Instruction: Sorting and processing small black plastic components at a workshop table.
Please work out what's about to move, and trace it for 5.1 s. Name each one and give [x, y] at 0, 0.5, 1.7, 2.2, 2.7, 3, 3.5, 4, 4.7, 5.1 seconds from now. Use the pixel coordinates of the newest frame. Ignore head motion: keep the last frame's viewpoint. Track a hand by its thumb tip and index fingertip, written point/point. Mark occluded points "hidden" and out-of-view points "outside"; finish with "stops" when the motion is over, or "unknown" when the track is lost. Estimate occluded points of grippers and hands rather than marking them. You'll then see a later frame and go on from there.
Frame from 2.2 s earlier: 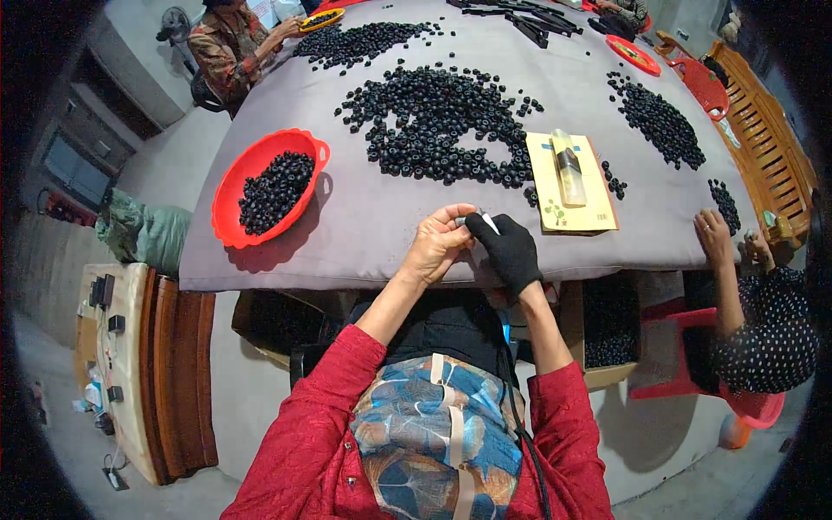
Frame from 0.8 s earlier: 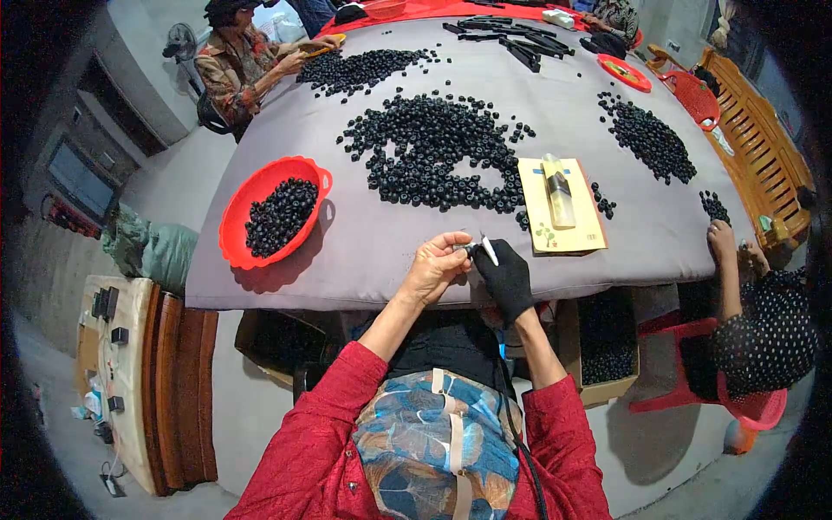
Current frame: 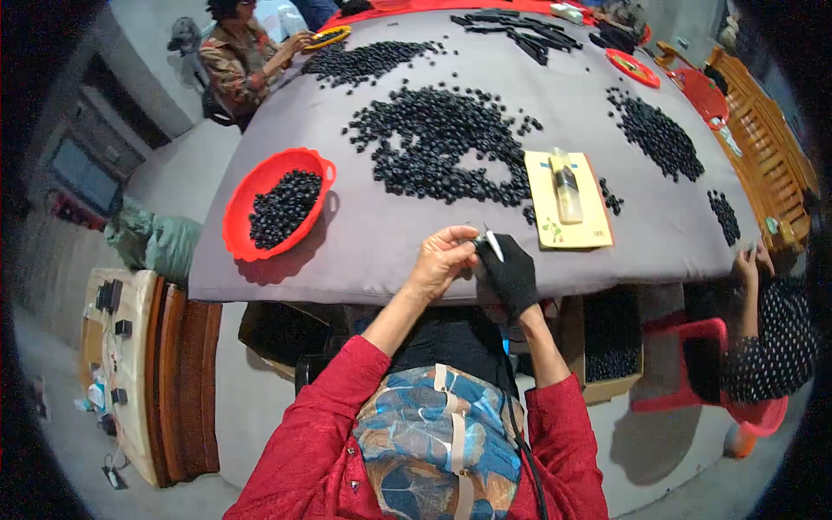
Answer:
small black plastic cap: hidden hidden [491, 197] [486, 244] [480, 245] [481, 250] [485, 250] [479, 247] stops
left hand: [473, 246]/[475, 233] [386, 209]/[386, 199] [486, 200]/[488, 195] [484, 244]/[490, 232] [470, 240]/[475, 232] [475, 251]/[478, 243] [478, 253]/[482, 246] [476, 251]/[479, 239] stops

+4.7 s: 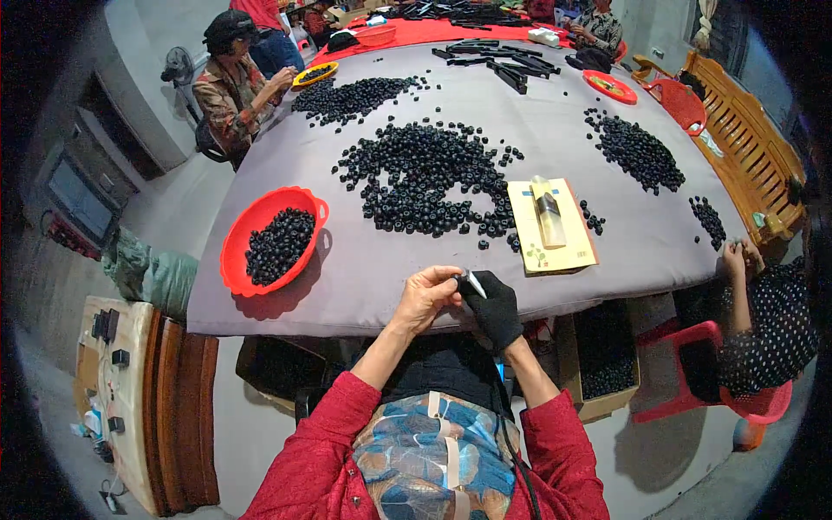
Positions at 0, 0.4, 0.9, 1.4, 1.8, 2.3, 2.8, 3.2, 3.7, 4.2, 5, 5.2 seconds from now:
white-handled trimming knife: [474, 283] [477, 281] [470, 282] [460, 286] [472, 282] [459, 285] [454, 288] [456, 287] [453, 282] hidden hidden hidden
small black plastic cap: [460, 279] [463, 274] [456, 276] [446, 276] [454, 274] [448, 275] stops
left hand: [454, 280]/[459, 272] [454, 279]/[460, 270] [456, 281]/[458, 269] [456, 285]/[459, 268] [459, 280]/[460, 266] [443, 278]/[443, 263] stops

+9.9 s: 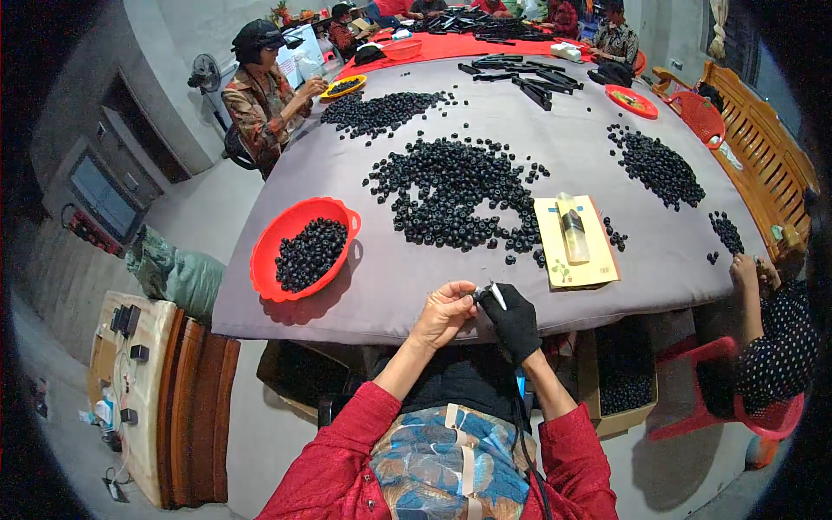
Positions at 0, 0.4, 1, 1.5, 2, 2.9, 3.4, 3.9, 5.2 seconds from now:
white-handled trimming knife: [498, 295] [494, 292] [519, 279] [511, 287] [508, 288] [531, 282] [529, 282] [505, 293] [503, 295]
small black plastic cap: [478, 294] [474, 297] [480, 281] [428, 267] [376, 252] hidden hidden hidden hidden
small black plastic cap: [510, 259] [510, 259] [510, 259] [510, 259] [510, 259] [510, 257] [508, 260] [490, 288] [487, 295]
right hand: [485, 305]/[483, 294] [485, 300]/[481, 290] [500, 297]/[502, 282] [495, 297]/[496, 283] [489, 302]/[495, 286] [514, 283]/[516, 291] [512, 287]/[513, 288] [490, 299]/[495, 289] [491, 301]/[492, 291]

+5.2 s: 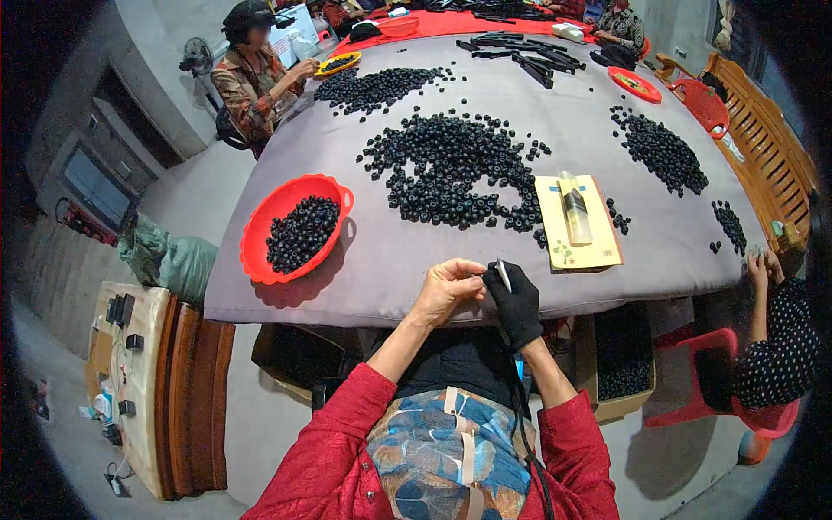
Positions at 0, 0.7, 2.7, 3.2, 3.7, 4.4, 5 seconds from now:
white-handled trimming knife: [503, 274] [480, 279] [473, 271] hidden hidden [493, 271] hidden
small black plastic cap: [486, 274] [470, 270] stops
left hand: [478, 280]/[480, 269] [465, 273]/[464, 255] [465, 272]/[465, 254] [466, 272]/[467, 254] [465, 275]/[467, 255] [467, 280]/[470, 261] [462, 274]/[463, 256]
right hand: [490, 280]/[491, 270] [479, 288]/[479, 278] [474, 287]/[472, 272] [476, 285]/[472, 273] [487, 288]/[482, 263] [481, 285]/[475, 272] [476, 288]/[475, 283]

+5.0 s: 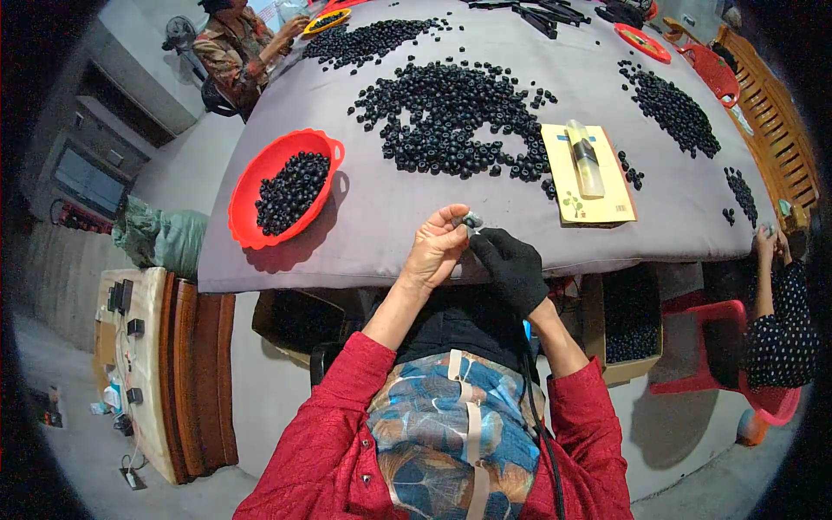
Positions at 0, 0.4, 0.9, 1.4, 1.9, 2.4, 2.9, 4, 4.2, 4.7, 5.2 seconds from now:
white-handled trimming knife: hidden hidden hidden hidden [491, 222] [499, 228] [506, 226] [506, 227] [510, 224] [514, 221] [521, 219]
small black plastic cap: [468, 222] [471, 223] [471, 224] [470, 223] [467, 224] [397, 203] hidden hidden hidden hidden hidden
small black plastic cap: hidden hidden hidden hidden hidden hidden hidden [473, 182] [491, 205] [487, 191] [501, 217]
left hand: [465, 228]/[465, 208] [464, 228]/[465, 209] [464, 230]/[465, 211] [465, 230]/[465, 210] [468, 231]/[471, 211] [390, 211]/[391, 197] [356, 170]/[354, 163] [463, 183]/[470, 177] [466, 189]/[470, 185] [493, 191]/[488, 182] [493, 209]/[505, 213]
right hand: [481, 244]/[479, 238] [482, 246]/[478, 238] [480, 249]/[478, 238] [486, 252]/[477, 236] [478, 237]/[479, 226] [482, 247]/[484, 232] [487, 240]/[491, 229] [487, 250]/[489, 227] [489, 244]/[491, 226] [494, 232]/[497, 228] [502, 237]/[500, 219]

